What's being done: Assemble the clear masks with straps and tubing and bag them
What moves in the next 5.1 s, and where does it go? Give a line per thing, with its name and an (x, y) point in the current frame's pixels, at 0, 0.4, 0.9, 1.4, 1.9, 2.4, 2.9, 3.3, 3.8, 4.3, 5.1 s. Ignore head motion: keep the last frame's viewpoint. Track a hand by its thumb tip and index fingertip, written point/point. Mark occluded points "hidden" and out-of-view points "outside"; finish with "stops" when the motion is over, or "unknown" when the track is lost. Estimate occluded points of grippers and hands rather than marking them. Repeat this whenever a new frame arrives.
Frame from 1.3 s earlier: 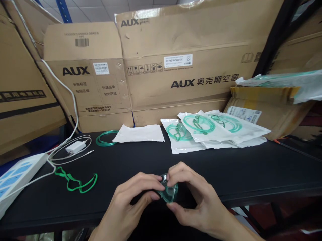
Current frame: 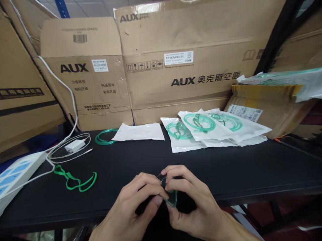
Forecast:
clear green oxygen mask: (169, 191) (162, 192) (161, 192) (160, 195) (164, 198) (162, 192) (163, 193) (163, 194) (163, 196) (164, 189) (159, 191)
left hand: (155, 194)/(167, 200) (167, 203)/(164, 198) (159, 198)/(162, 199) (157, 200)/(163, 200) (167, 213)/(164, 199) (161, 198)/(164, 202) (159, 198)/(164, 203) (159, 198)/(162, 199) (158, 196)/(161, 209) (155, 192)/(162, 202) (154, 195)/(161, 202)
right hand: (172, 198)/(164, 193) (162, 203)/(158, 183) (163, 201)/(160, 187) (163, 201)/(167, 200) (164, 209)/(166, 211) (163, 202)/(163, 211) (162, 200)/(163, 208) (163, 207)/(164, 210) (164, 210)/(160, 211) (163, 202)/(159, 187) (161, 202)/(165, 200)

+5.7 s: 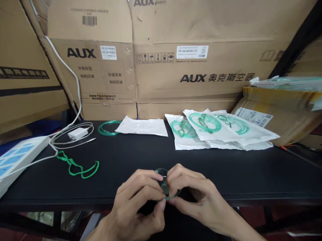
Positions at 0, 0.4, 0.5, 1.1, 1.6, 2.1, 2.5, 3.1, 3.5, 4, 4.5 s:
clear green oxygen mask: (165, 185) (168, 190) (170, 193) (168, 197) (168, 200) (166, 198) (166, 190) (165, 196) (167, 200) (166, 180) (167, 169)
left hand: (158, 190)/(167, 202) (171, 203)/(169, 190) (171, 205)/(169, 194) (166, 197)/(166, 209) (163, 196)/(163, 212) (161, 198)/(165, 204) (167, 198)/(168, 188) (165, 198)/(163, 202) (170, 203)/(163, 212) (164, 193)/(162, 194) (159, 173)/(167, 174)
right hand: (167, 200)/(170, 203) (172, 204)/(175, 193) (172, 207)/(175, 195) (168, 211)/(168, 212) (165, 215)/(168, 217) (165, 210)/(169, 206) (165, 206)/(168, 193) (164, 207)/(169, 209) (167, 205)/(171, 218) (165, 193)/(168, 165) unknown

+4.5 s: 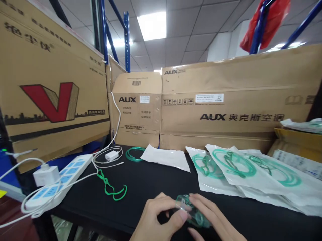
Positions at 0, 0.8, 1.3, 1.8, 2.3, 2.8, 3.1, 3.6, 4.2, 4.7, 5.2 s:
clear green oxygen mask: (191, 210) (203, 207) (202, 210) (203, 202) (199, 207) (200, 207) (199, 207) (199, 205) (196, 209) (195, 208) (189, 202)
green elastic strap: (111, 188) (131, 187) (171, 192) (172, 189) (171, 190) (171, 190) (171, 191) (172, 191) (174, 194) (176, 196) (179, 200)
left hand: (184, 213)/(192, 216) (147, 202)/(153, 204) (183, 225)/(180, 218) (184, 208)/(188, 210) (185, 213)/(192, 215) (184, 213)/(190, 216) (184, 213)/(190, 217) (185, 214)/(193, 217) (188, 220)/(193, 225) (188, 223)/(191, 222) (188, 219)/(193, 217)

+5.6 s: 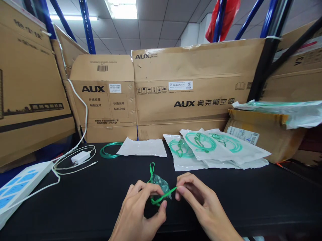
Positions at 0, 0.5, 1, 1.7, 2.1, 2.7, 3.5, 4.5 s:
clear green oxygen mask: (161, 186) (161, 186) (160, 184) (169, 192) (171, 187) (172, 188) (173, 194) (172, 209)
green elastic strap: (159, 196) (163, 192) (158, 195) (161, 197) (161, 194) (164, 197) (164, 200) (160, 187)
left hand: (157, 198)/(162, 197) (157, 196)/(161, 196) (158, 197)/(165, 188) (158, 202)/(169, 188) (177, 232)/(169, 229) (152, 192)/(155, 191) (155, 193)/(158, 194) (158, 202)/(161, 205)
right hand: (177, 185)/(178, 193) (192, 173)/(191, 176) (171, 195)/(174, 203) (167, 203)/(169, 186) (170, 198)/(171, 173) (168, 202)/(170, 184) (167, 212)/(171, 189) (168, 201)/(167, 208)

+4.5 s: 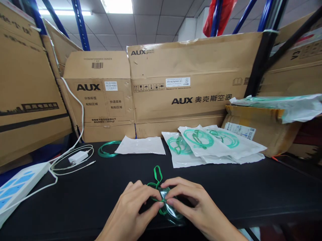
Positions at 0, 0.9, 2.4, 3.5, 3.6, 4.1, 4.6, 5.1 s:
clear green oxygen mask: (170, 205) (175, 194) (173, 194) (176, 181) (176, 182) (177, 182) (179, 181) (189, 179)
green elastic strap: (158, 184) (158, 191) (160, 189) (161, 192) (160, 189) (164, 190) (163, 186) (161, 184)
left hand: (156, 199)/(159, 201) (163, 195)/(164, 179) (164, 186)/(164, 188) (159, 193)/(167, 181) (159, 186)/(165, 175) (155, 187)/(168, 182) (165, 193)/(167, 186) (140, 192)/(143, 194)
right hand: (166, 198)/(165, 204) (171, 185)/(170, 192) (175, 180)/(172, 175) (171, 194)/(174, 171) (171, 195)/(176, 173) (169, 198)/(175, 174) (173, 186)/(177, 171) (184, 185)/(179, 171)

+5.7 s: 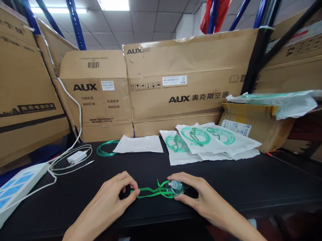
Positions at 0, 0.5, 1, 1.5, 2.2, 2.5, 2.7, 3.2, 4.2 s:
clear green oxygen mask: (176, 188) (175, 190) (178, 190) (175, 186) (173, 186) (175, 184) (179, 180) (191, 159) (172, 165)
green elastic strap: (154, 192) (154, 189) (152, 192) (150, 192) (151, 192) (152, 192) (156, 196) (171, 184) (163, 191)
coiled green tubing: (108, 149) (108, 149) (108, 149) (108, 149) (108, 149) (112, 169) (129, 190) (144, 187) (144, 188)
left hand: (138, 187)/(138, 193) (132, 177)/(134, 177) (131, 178)/(127, 173) (130, 187)/(129, 194) (107, 159)/(108, 156) (111, 181)/(118, 177) (133, 207)/(143, 198) (148, 209)/(148, 201) (149, 168)/(152, 165)
right hand: (173, 196)/(166, 181) (173, 199)/(165, 183) (174, 201)/(166, 181) (172, 194)/(166, 174) (173, 196)/(168, 177) (172, 192)/(169, 174) (175, 187)/(173, 174) (183, 162)/(184, 153) (166, 172)/(162, 161)

